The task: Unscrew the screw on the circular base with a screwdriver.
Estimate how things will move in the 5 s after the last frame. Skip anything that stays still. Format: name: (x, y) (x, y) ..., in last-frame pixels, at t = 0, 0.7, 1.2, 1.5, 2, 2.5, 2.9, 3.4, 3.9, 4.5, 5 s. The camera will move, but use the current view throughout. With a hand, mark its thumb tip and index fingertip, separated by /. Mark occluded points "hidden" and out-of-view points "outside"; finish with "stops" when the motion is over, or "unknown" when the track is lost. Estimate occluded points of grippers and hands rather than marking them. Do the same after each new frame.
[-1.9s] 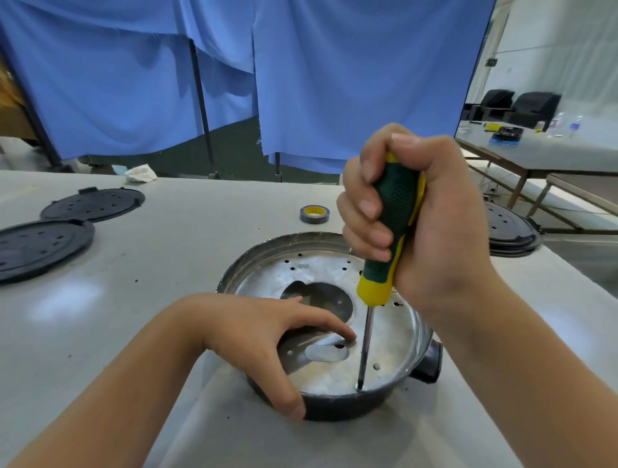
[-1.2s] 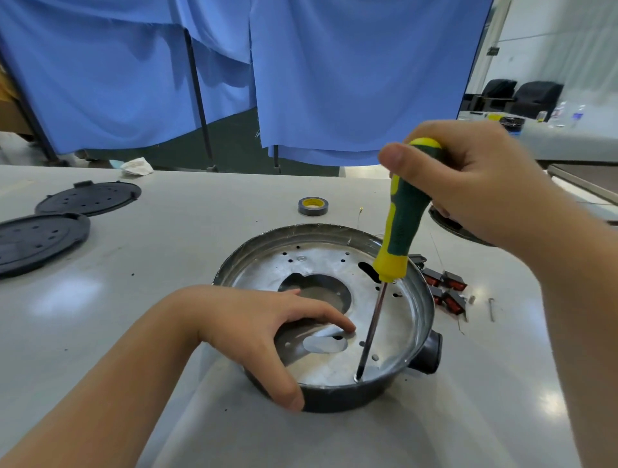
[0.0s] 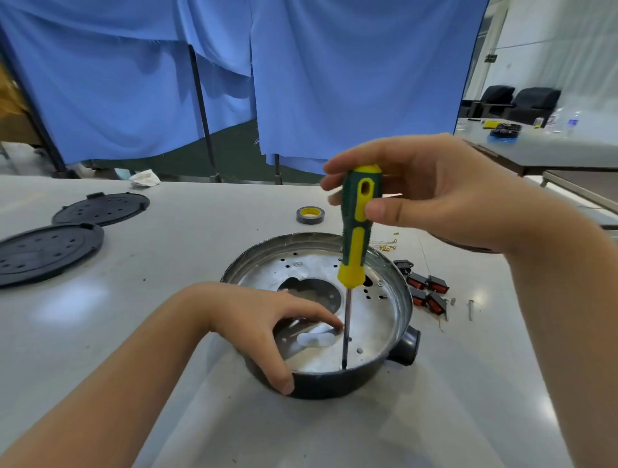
green and yellow screwdriver: (354, 253) (359, 260) (366, 252) (348, 247) (354, 246) (371, 248) (366, 246) (352, 244) (365, 246) (363, 246) (358, 243)
left hand: (298, 384)/(351, 327) (354, 330)/(367, 326) (373, 331)/(356, 322) (344, 318)/(361, 313) (365, 325)/(355, 300) (350, 333)/(364, 324) (355, 333)/(361, 328) (361, 339)/(362, 329) (368, 340)/(355, 332) (358, 333)/(357, 328) (353, 330)/(364, 324)
right hand: (359, 215)/(325, 175) (358, 210)/(334, 230) (326, 193)/(349, 198) (361, 202)/(327, 160) (329, 299)/(334, 255) (353, 286)/(336, 249) (342, 298)/(340, 260) (361, 262)/(352, 238) (340, 287)/(338, 257) (352, 265)/(330, 251) (364, 266)/(335, 251)

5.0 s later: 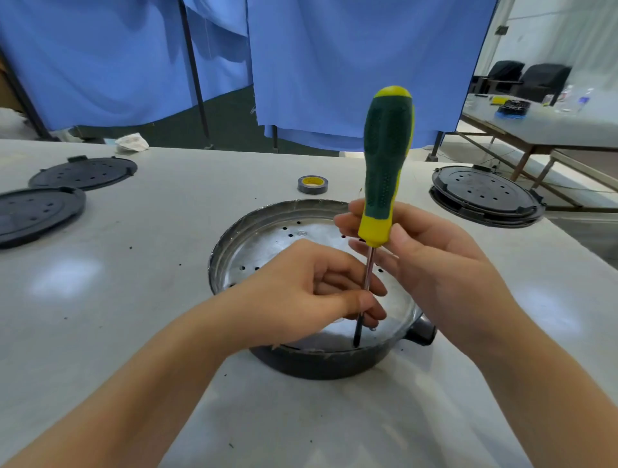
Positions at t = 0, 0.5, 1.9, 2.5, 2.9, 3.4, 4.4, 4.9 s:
green and yellow screwdriver: (379, 203) (381, 205) (372, 204) (372, 205) (381, 203) (377, 204) (365, 191) (322, 183)
left hand: (368, 304)/(383, 297) (368, 298)/(386, 289) (384, 310)/(364, 297) (368, 306)/(388, 294) (385, 316)/(374, 305) (368, 297)/(389, 296) (367, 287)/(368, 281) (316, 248)/(320, 257)
right hand: (386, 230)/(351, 211) (387, 225)/(366, 203) (370, 235)/(370, 211) (384, 231)/(351, 213) (369, 244)/(375, 218) (386, 228)/(351, 203) (376, 234)/(350, 227) (343, 339)/(366, 331)

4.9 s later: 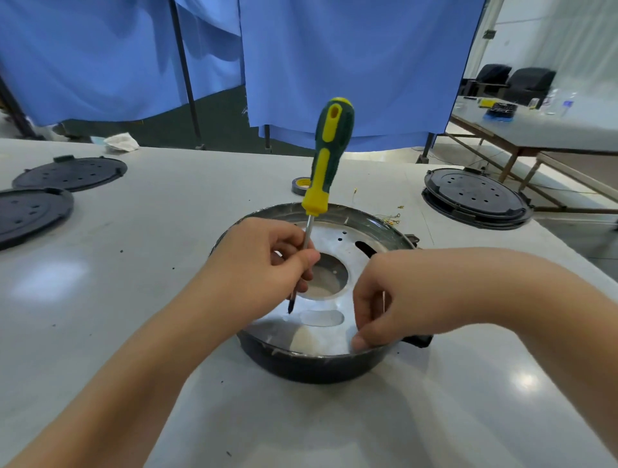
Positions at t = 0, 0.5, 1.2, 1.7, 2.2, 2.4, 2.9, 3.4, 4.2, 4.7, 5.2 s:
green and yellow screwdriver: (320, 187) (339, 203) (351, 223) (351, 222) (349, 202) (357, 210) (357, 205) (398, 223) (434, 226) (458, 239) (430, 279)
circular metal base with black rim: (317, 288) (317, 288) (317, 288) (317, 288) (317, 288) (317, 288) (317, 288) (317, 288) (318, 285) (306, 258) (286, 243)
long silver screw: hidden hidden hidden (357, 324) (446, 244) (470, 273) (461, 291) hidden hidden hidden hidden
left hand: (313, 252)/(317, 261) (319, 259)/(317, 274) (312, 264)/(312, 277) (313, 262)/(312, 276) (308, 247)/(317, 268) (308, 247)/(318, 269) (306, 243)/(321, 262) (333, 260)/(348, 283) (357, 372)/(367, 311) (343, 334)/(357, 273) (324, 310)/(337, 256)
right hand: (341, 344)/(364, 335) (342, 340)/(358, 343) (338, 342)/(333, 339) (360, 311)/(361, 314) (464, 245)/(444, 251) (483, 266)/(464, 267) (467, 276)/(471, 274) (407, 230)/(394, 216) (451, 191)/(419, 209) (461, 197)/(444, 218) (387, 298)/(418, 294)

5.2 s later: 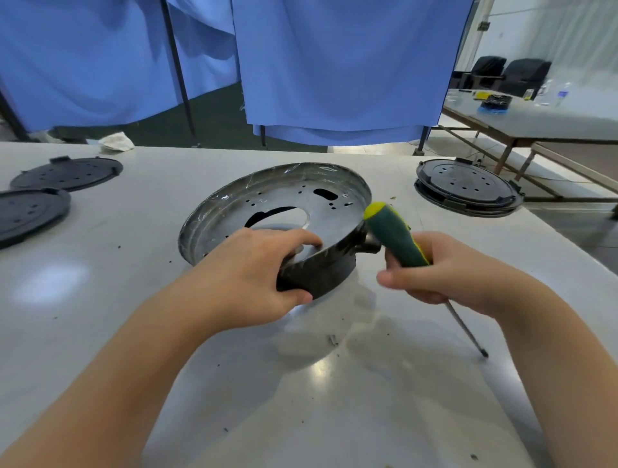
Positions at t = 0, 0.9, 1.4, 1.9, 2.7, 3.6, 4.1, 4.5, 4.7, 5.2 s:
green and yellow screwdriver: (415, 261) (434, 251) (464, 253) (434, 235) (420, 246) (453, 213) (403, 155) (407, 165) (407, 168) (408, 159)
circular metal base with black rim: (277, 232) (271, 230) (298, 250) (298, 268) (294, 257) (282, 268) (278, 272) stops
left hand: (315, 295)/(326, 243) (311, 293)/(322, 243) (329, 320)/(347, 268) (303, 342)/(348, 287) (318, 346)/(334, 277) (298, 340)/(316, 273) (372, 277)/(365, 243) (369, 291)/(363, 255) stops
right hand: (375, 281)/(404, 276) (394, 270)/(402, 268) (447, 266)/(458, 273) (397, 233)/(410, 252) (396, 249)/(398, 247) (424, 170)/(421, 193) (398, 100)/(394, 121) (405, 117)/(399, 138) (404, 118)/(398, 139) (391, 128)/(394, 139)

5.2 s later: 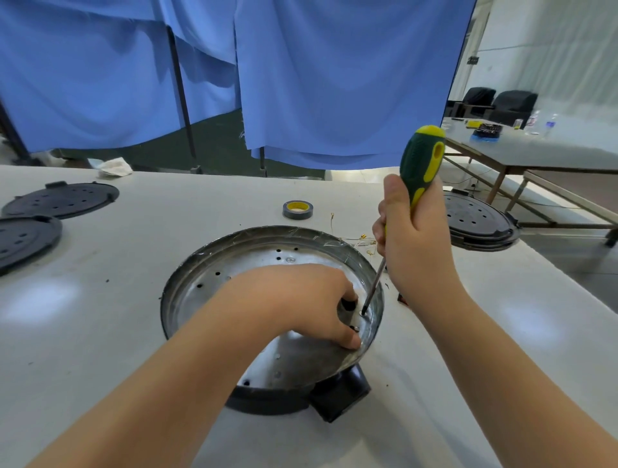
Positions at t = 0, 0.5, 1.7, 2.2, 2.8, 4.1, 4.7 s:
green and yellow screwdriver: (406, 205) (365, 201) (381, 207) (379, 209) (392, 211) (397, 213) (389, 211)
left hand: (366, 339)/(363, 290) (366, 340)/(361, 292) (379, 256)/(384, 259) (385, 262)/(376, 264) (378, 264)/(388, 268) (385, 268)/(385, 271) (377, 273)/(394, 270)
right hand: (388, 173)/(391, 184) (331, 174)/(355, 206) (360, 195)/(372, 168) (383, 201)/(369, 171) (391, 179)/(380, 158) (380, 186)/(372, 141) (391, 199)/(372, 138)

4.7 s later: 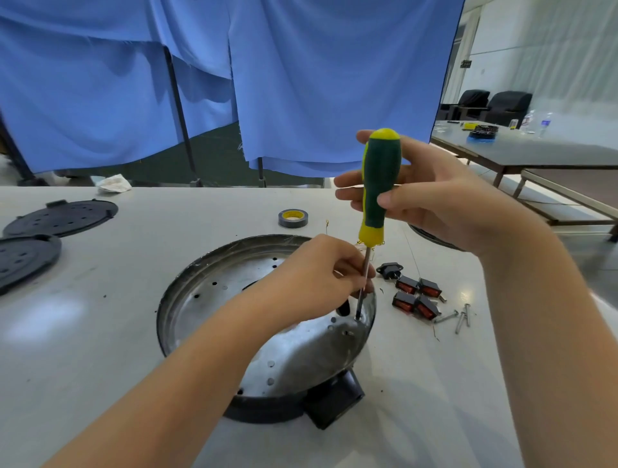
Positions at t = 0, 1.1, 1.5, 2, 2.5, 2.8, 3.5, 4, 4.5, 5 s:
green and yellow screwdriver: (374, 216) (370, 214) (368, 215) (373, 216) (368, 215) (370, 214) (363, 215) (374, 215) (361, 212) (375, 215)
left hand: (367, 278)/(383, 275) (373, 279)/(382, 274) (384, 276)/(369, 278) (385, 278)/(371, 277) (382, 276)/(373, 275) (372, 278)/(379, 272) (382, 277)/(368, 277) (383, 273)/(374, 275) (379, 270)/(369, 270) (376, 277)/(380, 277)
right hand: (375, 205)/(353, 146) (375, 213)/(350, 163) (341, 209)/(343, 178) (347, 212)/(342, 166) (346, 209)/(344, 164) (369, 204)/(351, 161) (347, 213)/(346, 170) (347, 206)/(342, 159) (346, 209)/(351, 186) (351, 214)/(344, 164)

